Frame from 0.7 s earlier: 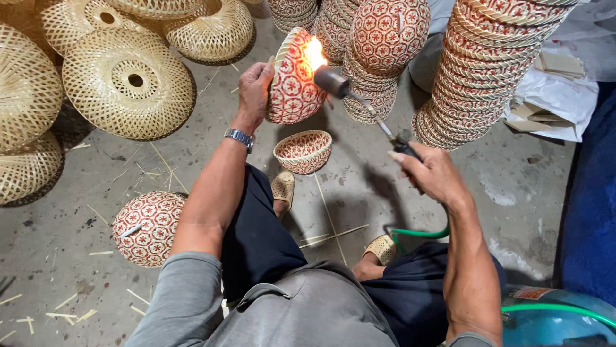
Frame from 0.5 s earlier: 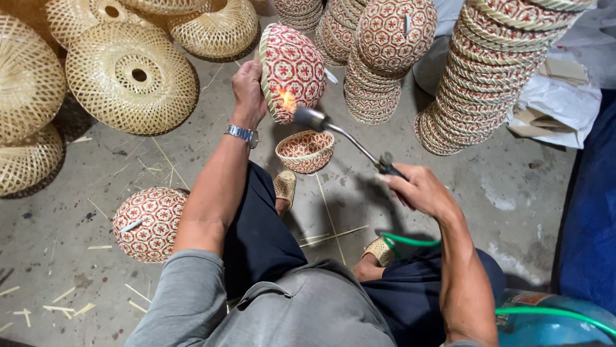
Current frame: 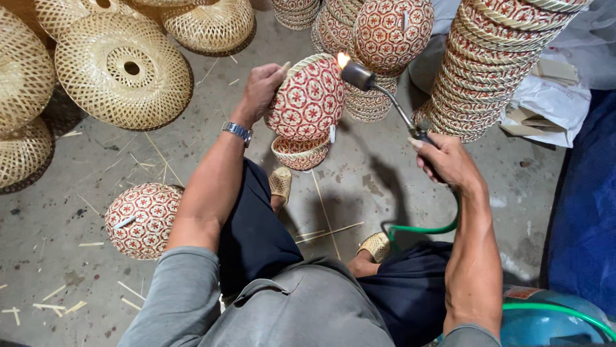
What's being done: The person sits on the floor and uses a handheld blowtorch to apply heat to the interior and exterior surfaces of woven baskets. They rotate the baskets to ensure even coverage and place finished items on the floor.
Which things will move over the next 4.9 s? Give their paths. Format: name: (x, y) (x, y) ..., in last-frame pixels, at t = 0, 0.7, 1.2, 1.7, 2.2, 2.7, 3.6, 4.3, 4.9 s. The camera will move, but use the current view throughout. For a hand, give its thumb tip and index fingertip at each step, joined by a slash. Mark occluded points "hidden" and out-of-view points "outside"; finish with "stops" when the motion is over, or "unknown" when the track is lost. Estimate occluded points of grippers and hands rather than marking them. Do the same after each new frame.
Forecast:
gas blowtorch with green hose: (395, 102) (420, 113) (389, 115) (385, 120) (382, 118) (385, 118) (401, 123) (402, 129) (377, 133)
red-patterned woven basket: (306, 98) (127, 118) (73, 199) (142, 209) (138, 215) (142, 206) (134, 214) stops
red-patterned woven basket: (300, 152) (300, 152) (300, 152) (300, 152) (300, 152) (300, 152) (300, 152) (301, 136) (310, 52)
left hand: (286, 68)/(288, 80) (151, 128)/(143, 117) (73, 242)/(69, 231) (120, 248)/(112, 239) (161, 224)/(121, 223) (131, 191)/(127, 189) (315, 126)/(316, 124) (299, 148)/(304, 145) (289, 86)/(275, 69)
right hand: (414, 145)/(420, 162) (429, 161)/(433, 176) (405, 162)/(411, 177) (401, 164)/(408, 180) (400, 165)/(406, 181) (403, 165)/(408, 180) (405, 164)/(407, 171) (404, 168)/(407, 175) (382, 168)/(387, 179)

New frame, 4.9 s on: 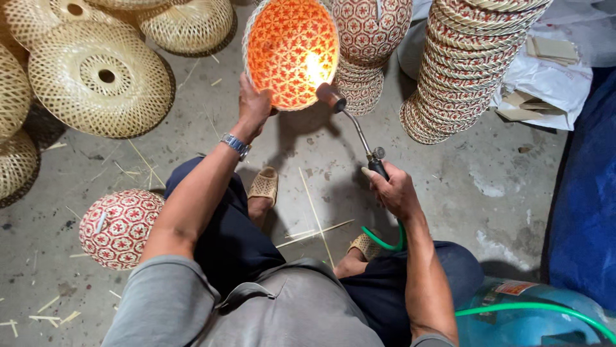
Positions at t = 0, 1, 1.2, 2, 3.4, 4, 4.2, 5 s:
gas blowtorch with green hose: (361, 135) (350, 116) (358, 121) (370, 109) (349, 107) (364, 114) (332, 97) (428, 87)
red-patterned woven basket: (291, 52) (288, 49) (284, 44) (292, 64) (300, 93) (300, 79) (305, 80) (341, 127)
left hand: (271, 88)/(256, 71) (262, 90)/(239, 63) (259, 88)/(234, 60) (259, 92)/(247, 65) (265, 101)/(258, 81) (264, 95)/(263, 81) (267, 99)/(266, 79) (295, 133)/(291, 112)
right hand: (367, 171)/(372, 182) (351, 153)/(357, 156) (362, 161)/(369, 168) (373, 151)/(382, 155) (357, 148)/(365, 146) (362, 159)/(368, 162) (347, 146)/(353, 149) (390, 138)/(402, 147)

